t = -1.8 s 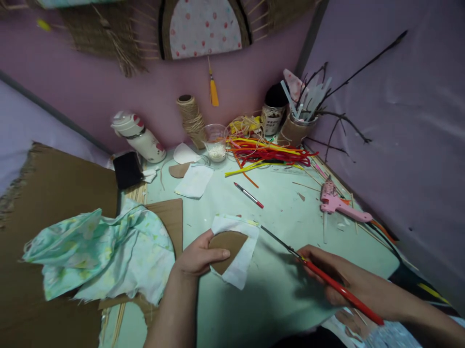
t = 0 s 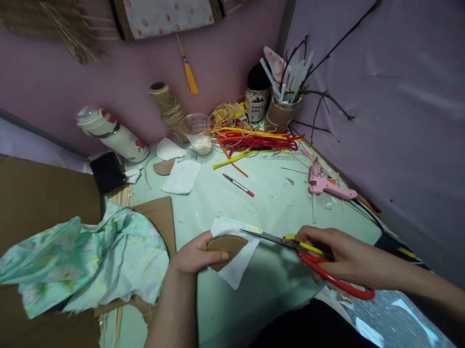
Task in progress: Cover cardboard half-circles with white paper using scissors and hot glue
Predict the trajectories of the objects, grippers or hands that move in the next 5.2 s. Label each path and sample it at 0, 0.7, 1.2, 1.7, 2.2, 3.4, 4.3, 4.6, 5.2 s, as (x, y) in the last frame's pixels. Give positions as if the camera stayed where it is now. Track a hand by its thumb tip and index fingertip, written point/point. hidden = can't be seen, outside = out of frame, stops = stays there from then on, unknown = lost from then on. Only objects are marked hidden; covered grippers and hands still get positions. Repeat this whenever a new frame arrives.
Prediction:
red and yellow handled scissors: (296, 246) (300, 247) (296, 248) (297, 248) (295, 248) (289, 249) (283, 248) stops
brown cardboard half-circle: (227, 248) (227, 248) (229, 249) (230, 249) (231, 249) (235, 251) (237, 254) stops
white sheet piece: (240, 256) (241, 255) (241, 257) (241, 258) (241, 259) (244, 261) (246, 263) (246, 266) (247, 268)
left hand: (227, 256)/(234, 236) (227, 257)/(235, 237) (229, 258)/(237, 239) (230, 259)/(239, 241) (231, 260)/(240, 242) (235, 263)/(249, 244) (237, 267)/(253, 248) (237, 270)/(254, 251) (237, 271)/(254, 251)
right hand: (302, 264)/(306, 261) (307, 266)/(314, 261) (313, 278)/(310, 261) (303, 265)/(311, 261) (305, 270)/(305, 260) (297, 269)/(297, 262) (295, 271)/(293, 260) (291, 266)/(293, 261) (292, 265)/(293, 260)

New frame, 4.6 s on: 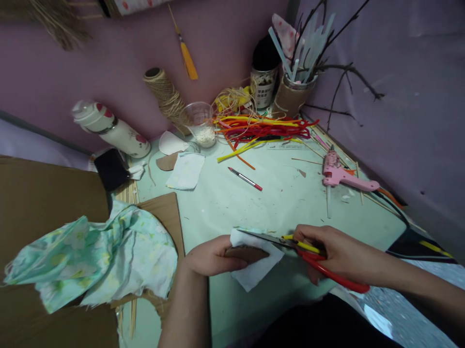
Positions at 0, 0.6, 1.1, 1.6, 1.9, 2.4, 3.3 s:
left hand: (247, 268)/(264, 248) (247, 270)/(263, 249) (247, 271)/(265, 249) (248, 272)/(266, 250) (250, 273)/(268, 254) stops
right hand: (305, 265)/(307, 260) (305, 264)/(307, 258) (304, 265)/(309, 260) (306, 263)/(307, 260) (299, 261)/(302, 259) stops

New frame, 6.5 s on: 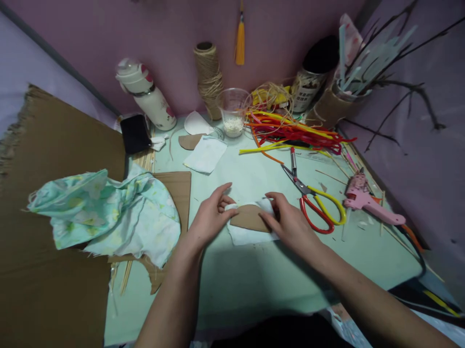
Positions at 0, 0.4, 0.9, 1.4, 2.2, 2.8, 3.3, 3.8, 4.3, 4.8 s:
white sheet piece: (251, 233) (241, 233) (237, 214) (236, 213) (251, 214) stops
left hand: (238, 210)/(233, 185) (236, 226)/(238, 202) (227, 227)/(236, 204) (224, 230)/(235, 204) (230, 208)/(232, 199) (228, 218)/(233, 201) (228, 218)/(232, 201) (228, 218)/(233, 201) (228, 217)/(233, 201) (233, 212)/(236, 197)
right hand: (261, 209)/(262, 196) (253, 228)/(248, 204) (258, 230)/(245, 207) (256, 232)/(245, 207) (288, 228)/(284, 220) (257, 230)/(253, 212) (257, 230)/(254, 212) (256, 230)/(253, 213) (256, 233)/(252, 215) (286, 222)/(280, 208)

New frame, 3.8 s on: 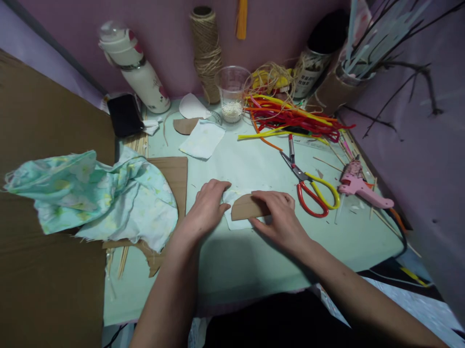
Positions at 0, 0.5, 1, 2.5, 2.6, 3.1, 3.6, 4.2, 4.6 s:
left hand: (226, 204)/(231, 187) (226, 203)/(231, 187) (231, 197)/(234, 183) (233, 203)/(242, 190) (232, 202)/(240, 191) (224, 196)/(232, 188) (229, 206)/(237, 197) stops
right hand: (255, 215)/(252, 198) (254, 218)/(251, 200) (284, 206)/(279, 193) (274, 220)/(266, 209) (268, 222)/(257, 214) (263, 223)/(254, 218) (288, 208)/(286, 203) (259, 218)/(257, 196) (261, 216)/(257, 194)

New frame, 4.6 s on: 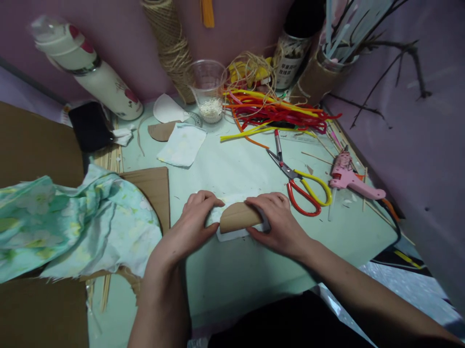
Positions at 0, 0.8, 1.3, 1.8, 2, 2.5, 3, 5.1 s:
brown cardboard half-circle: (240, 217) (240, 217) (244, 215) (245, 215) (244, 215) (242, 214) (247, 216) (204, 220)
left hand: (214, 221)/(224, 206) (212, 216)/(219, 200) (236, 212)/(231, 195) (231, 213)/(228, 199) (230, 210)/(225, 201) (231, 211)/(225, 199) (237, 213)/(242, 216) (190, 226)/(202, 198)
right hand: (251, 225)/(244, 202) (252, 224)/(245, 202) (251, 225)/(245, 202) (275, 212)/(275, 194) (274, 215)/(272, 201) (301, 204)/(297, 195) (377, 192)/(372, 182) unknown

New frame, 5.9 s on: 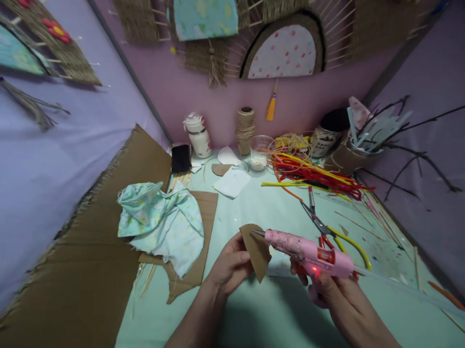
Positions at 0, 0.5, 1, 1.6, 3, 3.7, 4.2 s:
brown cardboard half-circle: (256, 248) (258, 251) (257, 250) (254, 246) (249, 237) stops
pink hot glue gun: (314, 258) (307, 256) (315, 254) (321, 257) (321, 266) (321, 273) (324, 275)
left hand: (252, 256)/(257, 231) (254, 258)/(258, 231) (251, 258)/(257, 230) (248, 254)/(251, 227) (246, 245)/(246, 219) (246, 243)/(244, 219) (249, 244)/(248, 221)
right hand: (311, 267)/(298, 279) (308, 263)/(299, 282) (312, 263)/(302, 276) (317, 268)/(309, 282) (318, 276)/(312, 293) (317, 281)/(319, 305) (323, 284)/(318, 306)

